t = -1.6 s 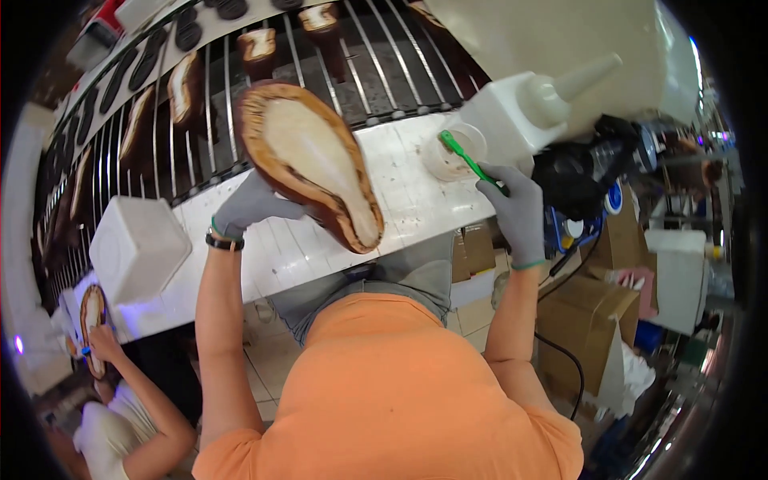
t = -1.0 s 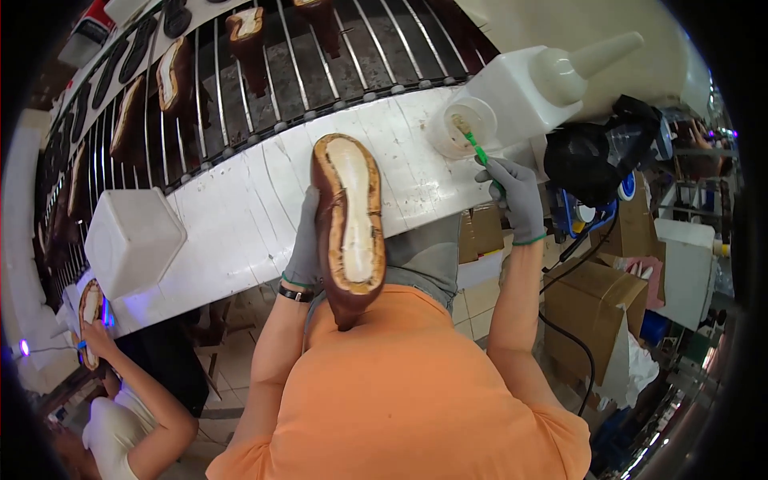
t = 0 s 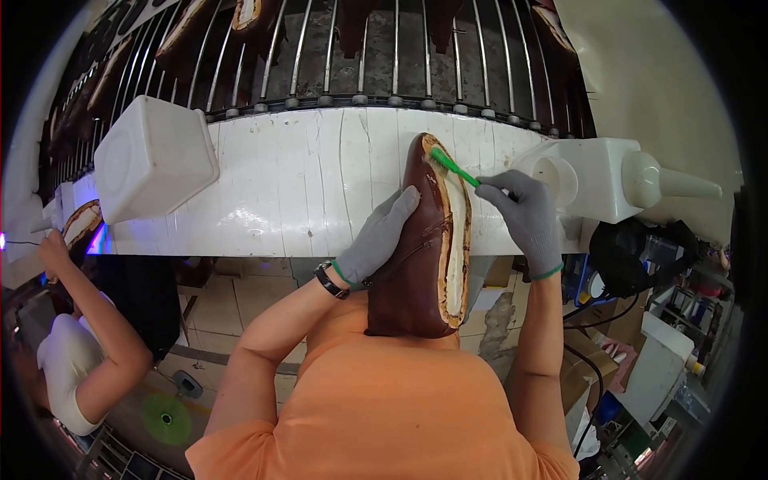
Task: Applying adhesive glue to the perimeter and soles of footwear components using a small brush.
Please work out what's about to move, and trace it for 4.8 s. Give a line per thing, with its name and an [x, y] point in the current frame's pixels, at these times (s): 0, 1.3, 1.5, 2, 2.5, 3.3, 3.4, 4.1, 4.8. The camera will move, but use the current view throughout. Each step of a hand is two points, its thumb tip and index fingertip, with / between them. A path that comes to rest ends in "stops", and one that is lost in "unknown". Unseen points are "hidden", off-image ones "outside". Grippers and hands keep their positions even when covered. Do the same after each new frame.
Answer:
brown leather ankle boot: [422, 246] [428, 246] [427, 247] [428, 245] [427, 246] [414, 245] [409, 249] [392, 303] [388, 301]
green toothbrush: [463, 175] [477, 199] [481, 252] [475, 284] [477, 300] [472, 278] [465, 271] [454, 271] [451, 262]
left hand: [410, 189]/[424, 192] [413, 189]/[425, 192] [412, 189]/[425, 193] [411, 187]/[424, 193] [411, 186]/[428, 194] [413, 174]/[434, 190] [412, 171]/[441, 187] [461, 299]/[468, 258] [446, 304]/[454, 249]
right hand: [482, 189]/[483, 183] [497, 209]/[495, 203] [501, 259]/[497, 250] [502, 278]/[499, 269] [501, 293]/[495, 281] [495, 278]/[486, 264] [490, 270]/[480, 255] [475, 262]/[458, 243] [477, 256]/[461, 236]

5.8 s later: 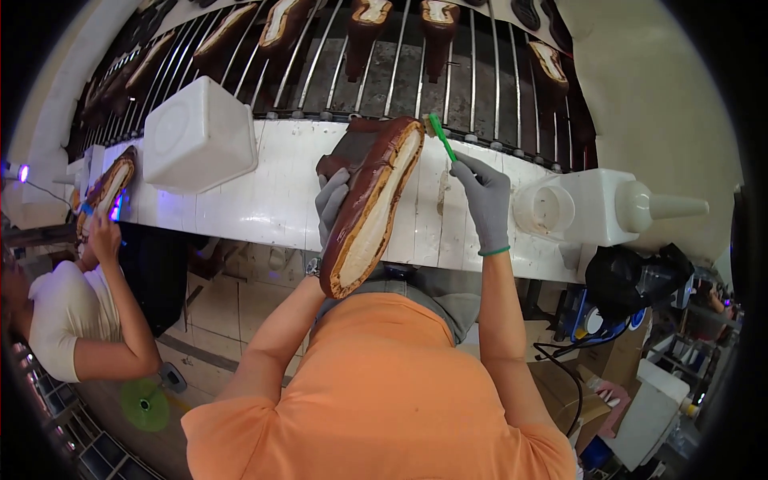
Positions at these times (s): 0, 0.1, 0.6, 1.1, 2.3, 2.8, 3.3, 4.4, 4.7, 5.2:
brown leather ankle boot: [370, 198] [373, 199] [380, 194] [374, 195] [387, 169] [467, 49] [470, 43] stops
green toothbrush: [446, 144] [441, 138] [393, 246] [424, 252] [527, 212] [550, 218] [501, 192] [430, 161] [457, 153] [467, 151]
left hand: [379, 211]/[346, 186] [379, 213]/[347, 188] [381, 212]/[351, 189] [377, 210]/[347, 172] [373, 211]/[378, 170] [481, 84]/[455, 62] [474, 201]/[476, 189] [433, 188]/[432, 186] [442, 199]/[437, 179] [445, 154]/[435, 171]
right hand: [455, 166]/[455, 154] [453, 160]/[452, 149] [424, 249]/[413, 231] [450, 268]/[443, 244] [532, 230]/[521, 217] [549, 240]/[543, 222] [497, 226]/[498, 208] [438, 203]/[443, 183] [461, 188]/[469, 164] [449, 156]/[437, 170]

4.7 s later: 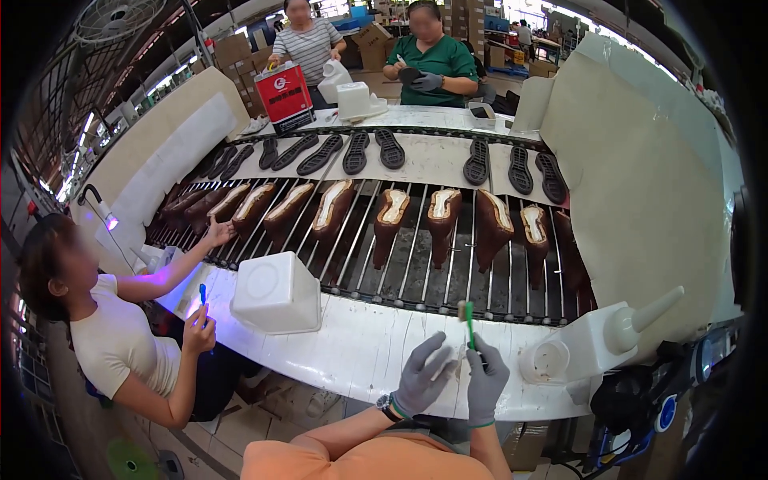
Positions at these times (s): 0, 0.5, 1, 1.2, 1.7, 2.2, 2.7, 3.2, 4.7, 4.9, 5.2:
green toothbrush: [469, 328] [483, 324] [480, 327] [480, 326] [483, 326] stops
left hand: [454, 361]/[449, 347] [464, 328]/[457, 342] [463, 328]/[456, 342] [466, 330]/[459, 345] [465, 327]/[455, 342] [465, 327]/[463, 340] [468, 327]/[464, 339] [469, 327]/[465, 340] [455, 337]/[449, 348] stops
right hand: [472, 353]/[478, 334] [469, 329]/[460, 341] [466, 335]/[461, 338] stops

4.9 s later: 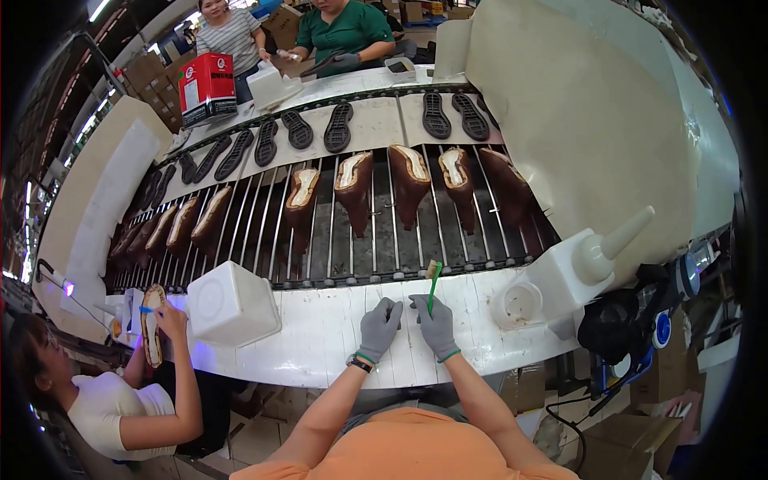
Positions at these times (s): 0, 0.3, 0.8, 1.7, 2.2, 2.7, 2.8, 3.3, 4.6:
green toothbrush: [433, 287] [435, 286] [439, 285] [442, 284] [443, 285] [445, 284] [446, 284] [447, 284] [468, 282]
left hand: [399, 304]/[394, 315] [404, 305]/[398, 314] [405, 303]/[401, 314] [409, 303]/[404, 316] [411, 303]/[406, 315] [413, 302]/[408, 316] [414, 302]/[408, 316] [410, 270]/[410, 273] [448, 314]/[447, 323]
right hand: [417, 302]/[412, 299] [419, 301]/[414, 298] [424, 298]/[417, 297] [427, 298]/[420, 297] [429, 298]/[422, 296] [430, 298]/[423, 296] [431, 298]/[424, 296] [433, 297]/[426, 296] [448, 291]/[442, 282]

